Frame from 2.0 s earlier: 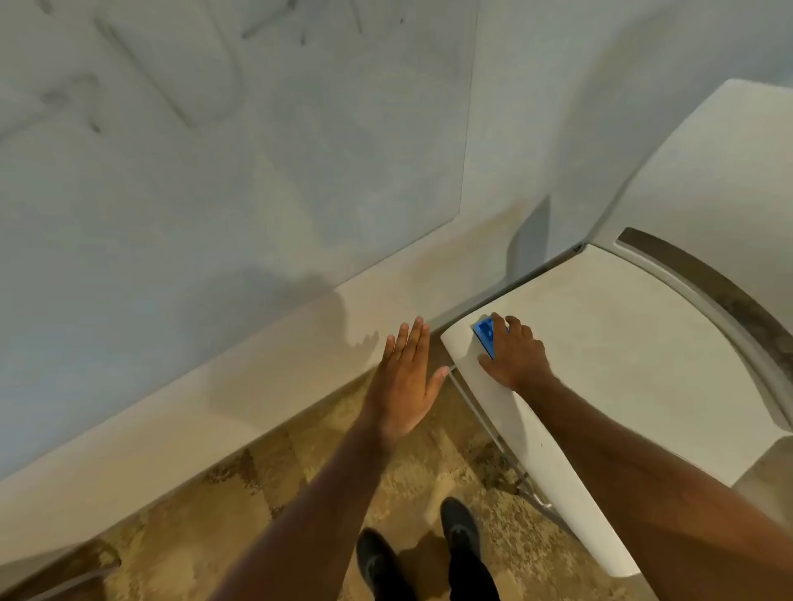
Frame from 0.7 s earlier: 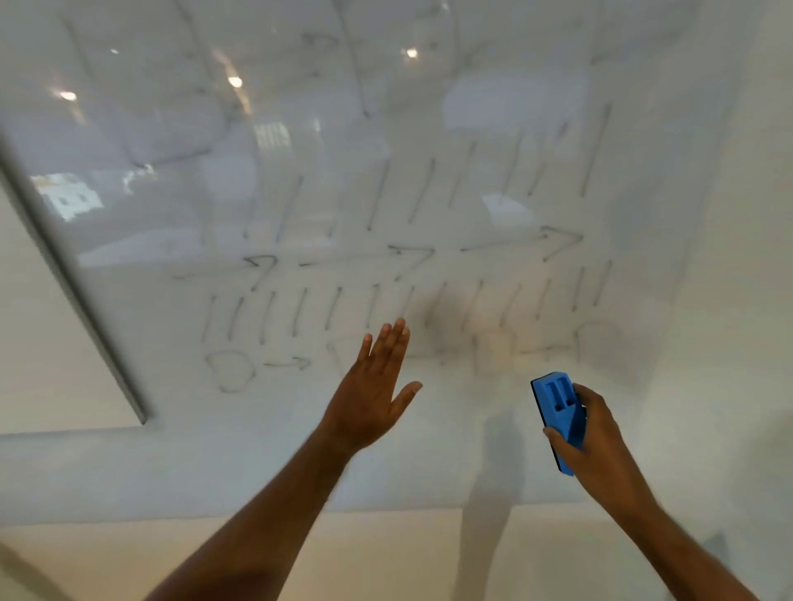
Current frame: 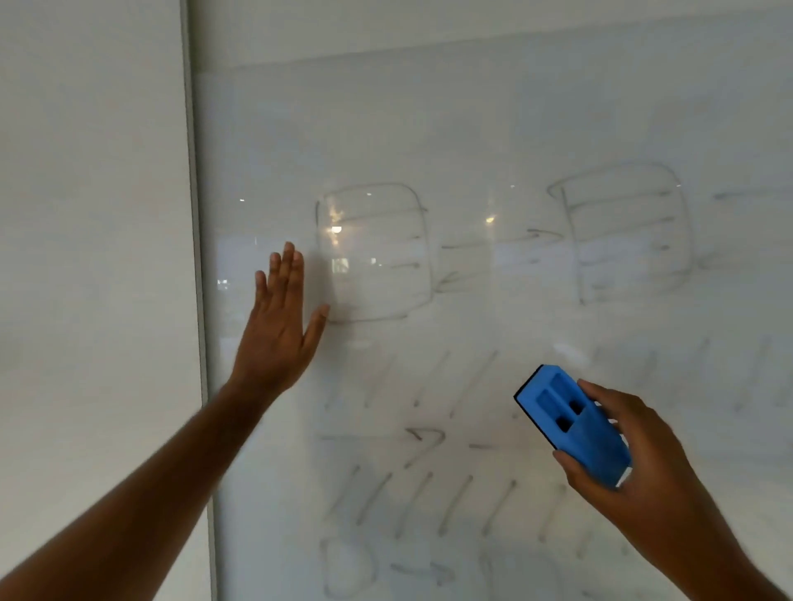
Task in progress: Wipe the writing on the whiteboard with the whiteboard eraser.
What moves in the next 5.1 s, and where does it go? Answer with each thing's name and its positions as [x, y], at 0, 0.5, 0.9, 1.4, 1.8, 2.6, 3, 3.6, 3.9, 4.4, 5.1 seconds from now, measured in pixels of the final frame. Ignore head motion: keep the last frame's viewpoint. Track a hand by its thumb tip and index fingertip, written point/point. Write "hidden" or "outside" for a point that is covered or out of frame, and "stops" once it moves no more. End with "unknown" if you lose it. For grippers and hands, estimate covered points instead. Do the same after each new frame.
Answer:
blue whiteboard eraser: [574, 425] [446, 234] [363, 170] [376, 235] [343, 179] [384, 186] [429, 243] [341, 253] [390, 255] [341, 288] [341, 262]
left hand: [324, 305]/[294, 257] [295, 223]/[269, 180] [288, 225]/[267, 182] [288, 228]/[266, 185] [288, 229]/[267, 186] [282, 237]/[265, 194] [283, 239]/[264, 196] [281, 240]/[265, 198] stops
right hand: [559, 469]/[580, 392] [435, 264]/[449, 196] [361, 192]/[356, 140] [382, 249]/[365, 205] [349, 200]/[339, 148] [386, 207]/[389, 153] [431, 256]/[426, 209] [350, 270]/[335, 225] [395, 260]/[384, 214] [351, 302]/[333, 261] [353, 284]/[340, 239]

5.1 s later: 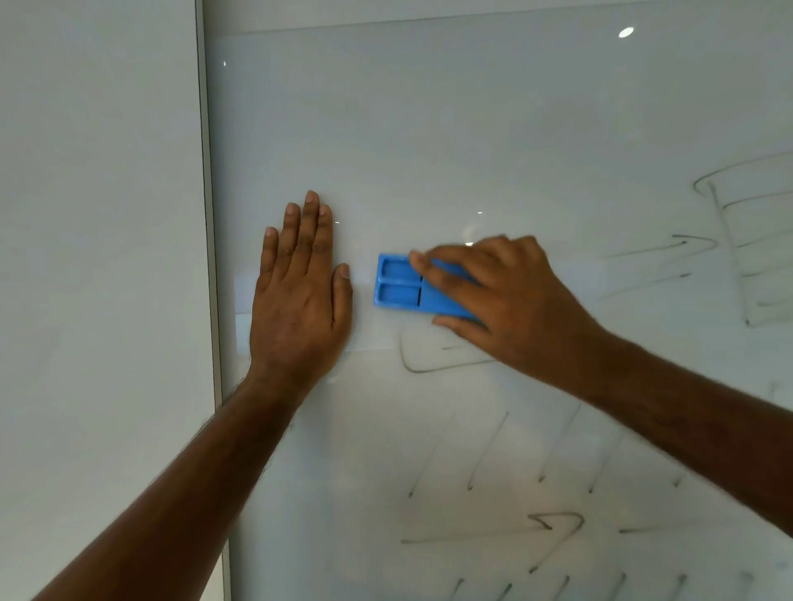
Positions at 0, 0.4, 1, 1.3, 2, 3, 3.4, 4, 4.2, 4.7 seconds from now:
blue whiteboard eraser: [431, 286] [577, 243] [593, 285] [649, 182] [733, 200] [742, 165] outside outside outside outside
left hand: [334, 265]/[312, 207] [334, 266]/[311, 208] [347, 261]/[329, 202] [403, 222]/[384, 162] [513, 217]/[495, 156] [594, 196]/[568, 135] [598, 199]/[570, 137] [652, 183]/[617, 120] [655, 186]/[619, 123] [725, 179]/[687, 115]
right hand: [447, 317]/[431, 255] [580, 257]/[574, 191] [609, 300]/[593, 240] [654, 206]/[656, 136] [731, 223]/[733, 153] [739, 205]/[754, 135] outside outside outside outside

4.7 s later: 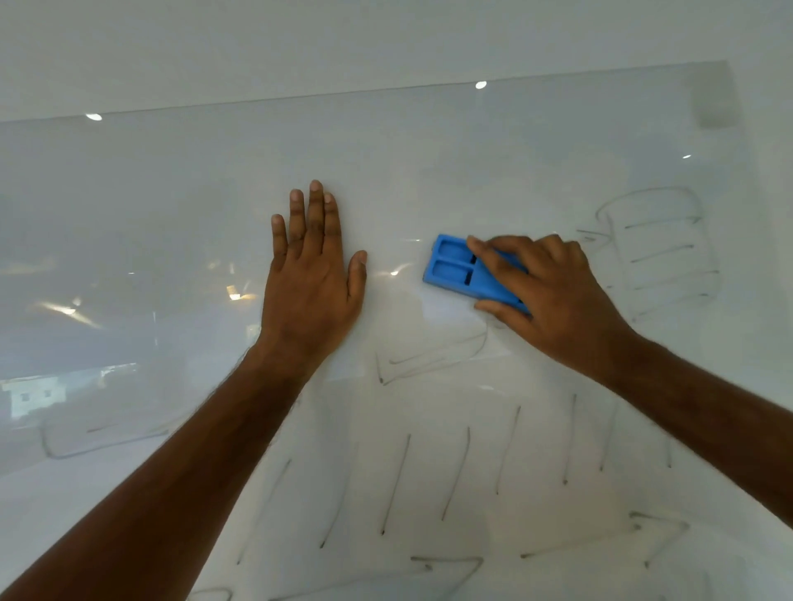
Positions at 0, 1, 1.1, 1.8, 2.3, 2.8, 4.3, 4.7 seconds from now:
blue whiteboard eraser: [478, 273] [588, 262] [596, 242] [616, 238] [589, 225] [691, 186] [687, 259] [689, 276]
left hand: [354, 250]/[318, 194] [403, 248]/[364, 193] [405, 252]/[367, 197] [407, 259]/[370, 205] [422, 252]/[389, 197] [423, 255]/[401, 197] [458, 256]/[441, 201] [459, 257]/[441, 202]
right hand: [484, 297]/[482, 237] [595, 281]/[589, 225] [599, 259]/[599, 200] [622, 258]/[622, 201] [596, 252]/[602, 195] [685, 208]/[719, 152] [681, 289]/[707, 234] [683, 294]/[702, 237]

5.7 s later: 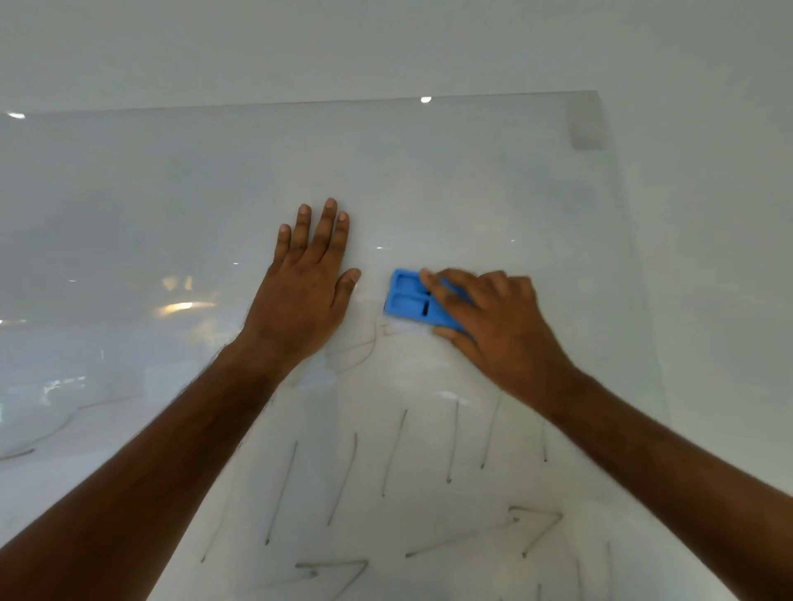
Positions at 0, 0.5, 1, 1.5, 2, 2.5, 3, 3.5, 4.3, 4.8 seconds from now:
blue whiteboard eraser: [432, 301] [465, 304] [448, 355] [369, 347] [385, 295] [388, 338] [320, 387] [246, 363] [170, 416] [118, 384]
left hand: [350, 270]/[336, 216] [262, 267]/[235, 211] [263, 271]/[239, 213] [254, 275]/[238, 216] [253, 276]/[238, 218] [194, 269]/[193, 214] [143, 271]/[132, 210] [127, 280]/[116, 218] [69, 303]/[62, 235] [4, 310]/outside
right hand: [439, 330]/[435, 276] [469, 323]/[469, 270] [457, 365]/[444, 315] [381, 369]/[363, 316] [382, 324]/[380, 267] [400, 355]/[384, 304] [340, 402]/[316, 353] [258, 386]/[244, 328] [187, 437]/[160, 384] [132, 413]/[114, 353]

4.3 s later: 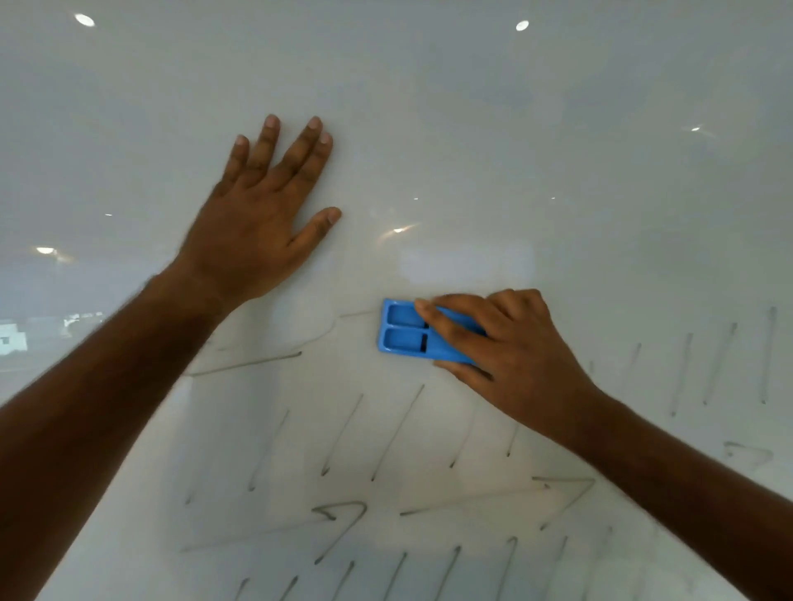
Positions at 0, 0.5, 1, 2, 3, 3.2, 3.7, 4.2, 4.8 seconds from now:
blue whiteboard eraser: [434, 331] [382, 295] [403, 286] [321, 379] [267, 309] [204, 346] [242, 339] [241, 445] [195, 497]
left hand: [328, 209]/[315, 136] [265, 213]/[240, 137] [195, 215]/[179, 145] [140, 229]/[115, 156] [135, 232]/[99, 162] [132, 235]/[97, 163] [127, 236]/[92, 167] [125, 239]/[90, 170] [122, 245]/[85, 177]
right hand: [445, 352]/[429, 298] [393, 326]/[382, 263] [408, 309]/[400, 246] [341, 393]/[311, 344] [277, 333]/[261, 266] [225, 370]/[193, 308] [248, 360]/[222, 299] [266, 447]/[223, 408] [235, 488]/[174, 471]

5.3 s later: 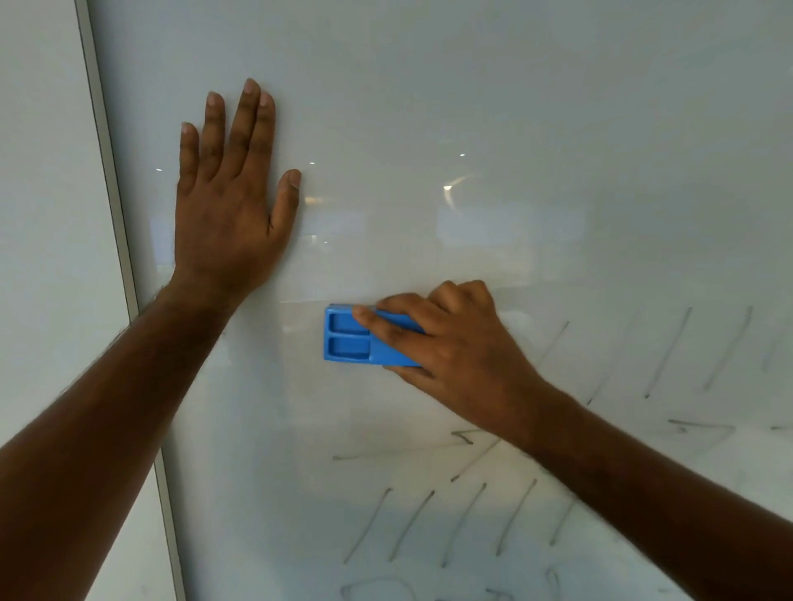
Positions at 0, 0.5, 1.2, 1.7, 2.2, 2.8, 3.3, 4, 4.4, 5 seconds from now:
blue whiteboard eraser: [378, 336] [471, 395] [497, 401] [574, 290] [620, 389] [586, 395] [680, 302] [760, 273] [747, 403] [785, 386]
left hand: [283, 171]/[250, 98] [281, 187]/[244, 114] [328, 245]/[287, 176] [377, 242]/[332, 168] [463, 249]/[426, 173] [522, 231]/[488, 155] [534, 231]/[501, 157] [565, 225]/[530, 152] [573, 224]/[542, 151] [653, 235]/[629, 161]
right hand: [392, 355]/[363, 310] [493, 395]/[459, 362] [519, 411]/[491, 373] [580, 312]/[573, 253] [636, 389]/[617, 349] [609, 401]/[584, 370] [685, 318]/[686, 265] [755, 298]/[765, 241] [766, 398]/[745, 367] outside/[792, 354]

